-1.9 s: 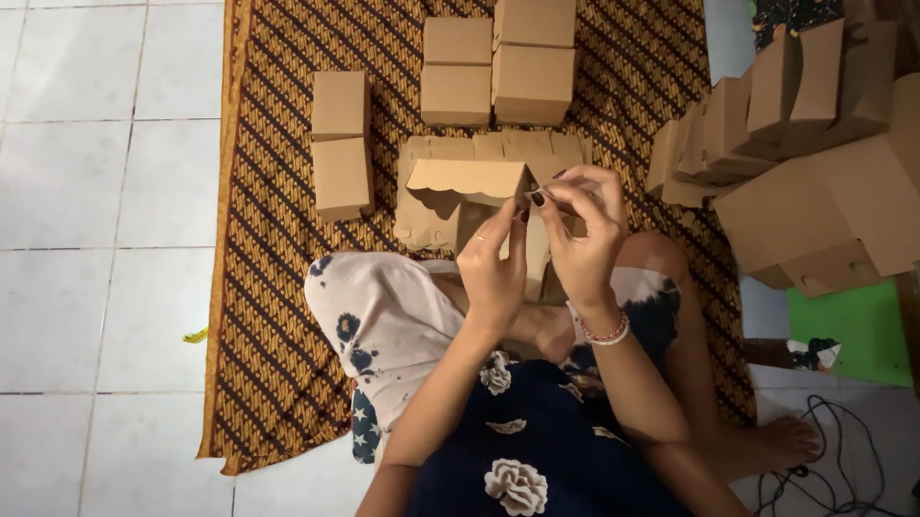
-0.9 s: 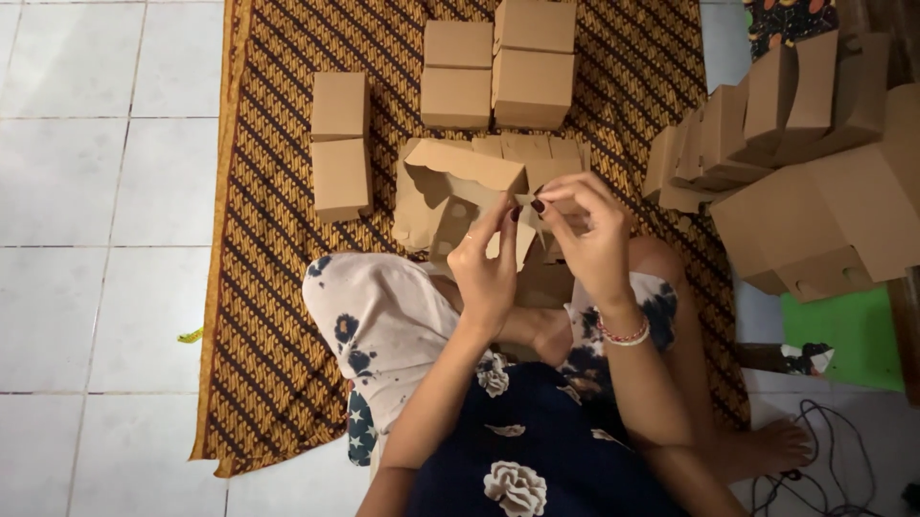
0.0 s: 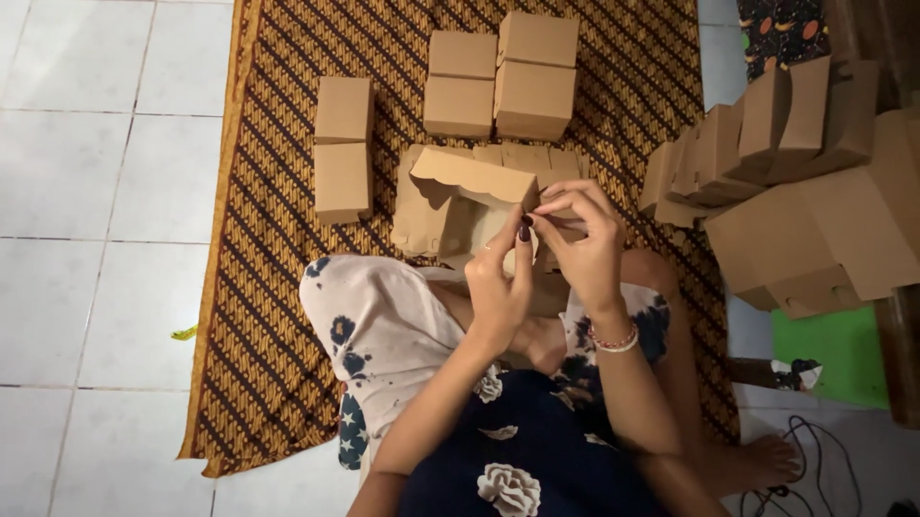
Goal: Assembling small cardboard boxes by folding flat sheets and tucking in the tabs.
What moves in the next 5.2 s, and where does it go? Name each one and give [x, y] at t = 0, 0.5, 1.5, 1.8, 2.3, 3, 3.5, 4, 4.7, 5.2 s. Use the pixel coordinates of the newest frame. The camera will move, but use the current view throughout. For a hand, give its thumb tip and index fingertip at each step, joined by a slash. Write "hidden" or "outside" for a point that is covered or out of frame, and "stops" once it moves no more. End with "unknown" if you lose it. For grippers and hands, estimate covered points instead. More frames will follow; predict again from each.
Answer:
brown cardboard box with scalloped lid: [482, 210] [518, 195] [506, 202] [498, 198] [481, 199] [471, 202] [481, 200] [478, 183] [463, 187] [459, 187]
left hand: [525, 235]/[519, 203] [549, 238]/[545, 203] [422, 268]/[448, 257] [423, 257]/[435, 254] [416, 253]/[429, 245] [403, 243]/[425, 236] [435, 257]/[430, 242] [397, 224]/[423, 215] [419, 199]/[418, 196] [423, 192]/[411, 194]
right hand: [529, 210]/[537, 206] [548, 215]/[568, 150] [610, 189]/[619, 162] [584, 189]/[593, 156] [553, 210]/[566, 179] [531, 251]/[544, 206] [543, 213]/[556, 178] [572, 207]/[574, 165] [517, 223]/[513, 187] [509, 224]/[499, 190]

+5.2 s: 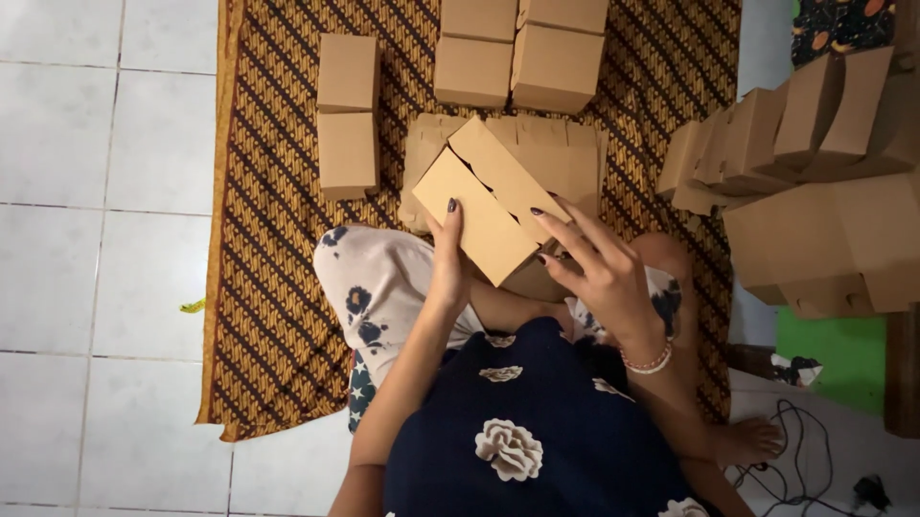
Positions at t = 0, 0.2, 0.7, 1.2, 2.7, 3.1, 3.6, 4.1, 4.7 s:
left hand: [453, 202]/[434, 195] [452, 205]/[430, 191] [453, 208]/[415, 191] [456, 206]/[410, 183] [453, 213]/[416, 189] [452, 211]/[413, 189] [452, 211]/[410, 187] [450, 223]/[409, 207] [464, 229]/[413, 216]
right hand: [545, 248]/[539, 214] [544, 248]/[538, 215] [545, 246]/[546, 201] [547, 251]/[544, 204] [546, 258]/[530, 243] [545, 257]/[528, 245] [547, 254]/[524, 236] [545, 252]/[543, 201] [559, 251]/[546, 207]

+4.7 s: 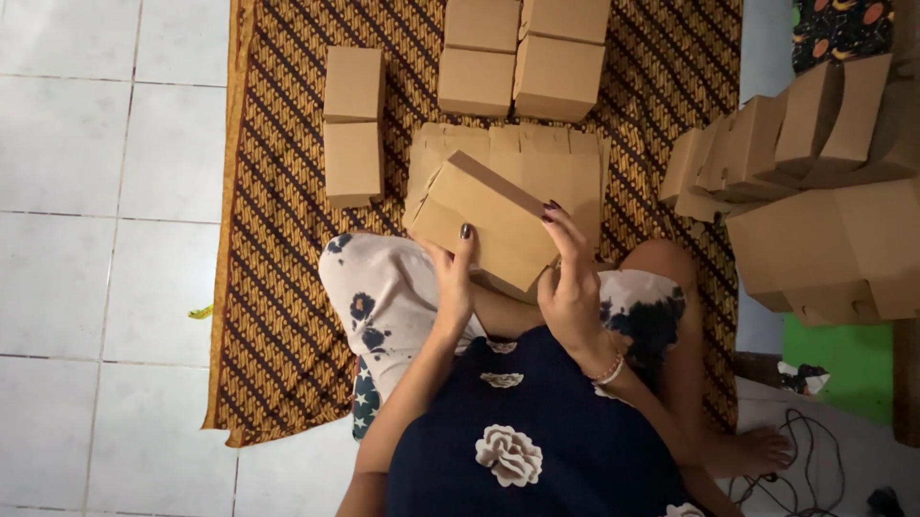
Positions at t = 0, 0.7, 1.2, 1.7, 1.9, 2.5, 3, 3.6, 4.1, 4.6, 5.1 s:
brown cardboard box with scalloped lid: [486, 221] [491, 206] [504, 215] [504, 221] [500, 221] [507, 201] [455, 76] [467, 27] [477, 27] [487, 12] [487, 12]
left hand: [467, 236]/[416, 223] [436, 212]/[416, 183] [469, 261]/[419, 192] [459, 234]/[422, 196] [451, 230]/[430, 191] [381, 239]/[356, 209] [368, 238]/[359, 234] [373, 240]/[360, 241] [374, 240]/[360, 241] [372, 235]/[363, 237] [366, 234]/[362, 232]
right hand: [559, 257]/[545, 213] [558, 252]/[529, 238] [574, 239]/[577, 201] [565, 240]/[579, 203] [557, 240]/[566, 206] [538, 223]/[562, 226] [479, 96]/[495, 112] [496, 40]/[491, 53] [508, 44]/[504, 62] [481, 85]/[490, 82] [573, 241]/[586, 234]

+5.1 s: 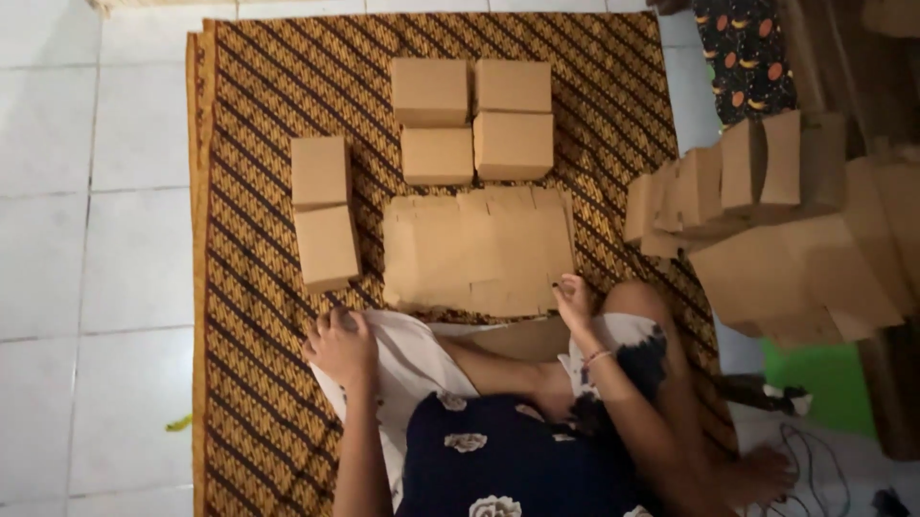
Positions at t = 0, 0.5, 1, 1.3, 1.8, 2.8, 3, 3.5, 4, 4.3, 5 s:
brown die-cut cardboard box blank: [479, 253] [479, 253] [479, 253] [507, 273] [586, 343] [507, 329] [523, 362] [617, 433] [599, 419] [599, 412] [567, 392]
left hand: [351, 315]/[347, 312] [358, 326]/[350, 315] [362, 331]/[348, 317] [363, 331]/[350, 316] [381, 324]/[368, 299] [461, 339]/[461, 303] [473, 367]/[483, 329] [487, 382]/[505, 346] [534, 357]/[525, 361] [555, 366]/[537, 351] [558, 355]/[561, 340]
right hand: [552, 284]/[563, 275] [546, 279]/[582, 267] [552, 270]/[574, 263] [557, 263]/[568, 256] [593, 280]/[601, 264] [541, 350]/[524, 322] [595, 300]/[597, 266] [645, 304]/[632, 300] [628, 333]/[615, 329] [629, 331]/[615, 328] [601, 333]/[602, 337]

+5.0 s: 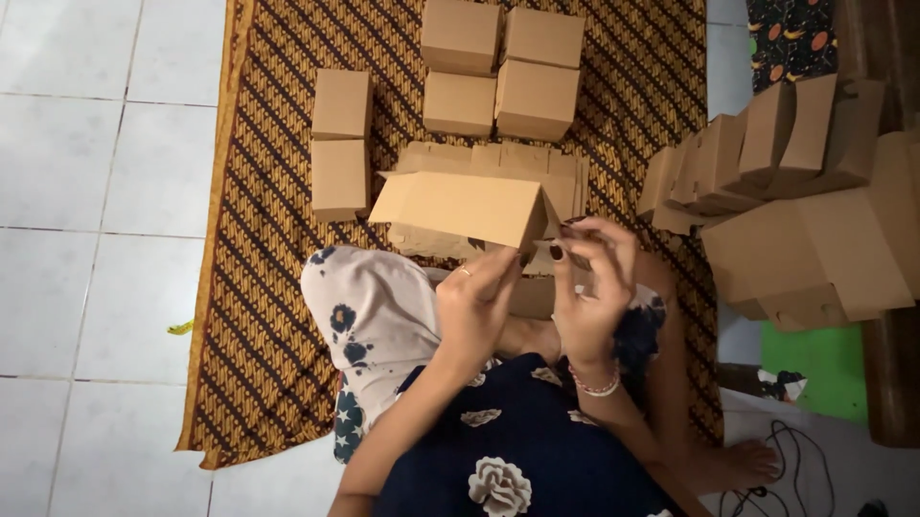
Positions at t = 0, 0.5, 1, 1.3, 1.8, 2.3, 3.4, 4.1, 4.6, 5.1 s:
brown die-cut cardboard box blank: [474, 213] [471, 216] [468, 217] [465, 206] [468, 208] [471, 211] [525, 229] [506, 220] [513, 210] [494, 247]
left hand: [516, 267]/[519, 248] [520, 269]/[526, 247] [520, 266]/[524, 244] [521, 256]/[521, 233] [528, 255]/[527, 230] [538, 259]/[536, 229] [452, 264]/[455, 249] [551, 314]/[539, 278] [551, 291]/[543, 271] [547, 275]/[541, 266]
right hand: [558, 239]/[559, 246] [554, 234]/[553, 237] [546, 236]/[551, 241] [541, 236]/[544, 239] [549, 234]/[552, 238] [539, 238]/[544, 238] [621, 220]/[624, 235] [543, 318]/[551, 274] [560, 284]/[551, 276] [577, 225]/[571, 231]

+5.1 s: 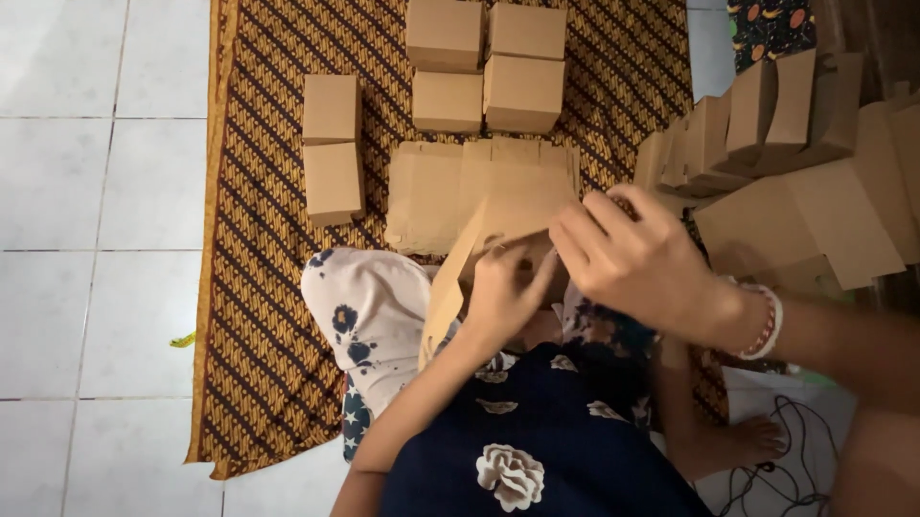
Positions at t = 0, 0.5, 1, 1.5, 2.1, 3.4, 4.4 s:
brown die-cut cardboard box blank: [496, 237] [493, 227] [486, 210] [483, 207] [478, 203] stops
left hand: [551, 260]/[544, 252] [547, 238]/[560, 219] [539, 222]/[551, 224] [537, 219]/[553, 225] [541, 237]/[541, 212] [542, 235]/[538, 206] [518, 222]/[526, 211]
right hand: [577, 206]/[572, 212] [598, 178]/[591, 183] [576, 207]/[574, 199] [571, 210]/[568, 199] [573, 206]/[572, 198] [558, 208]/[576, 204] [560, 217]/[572, 215]

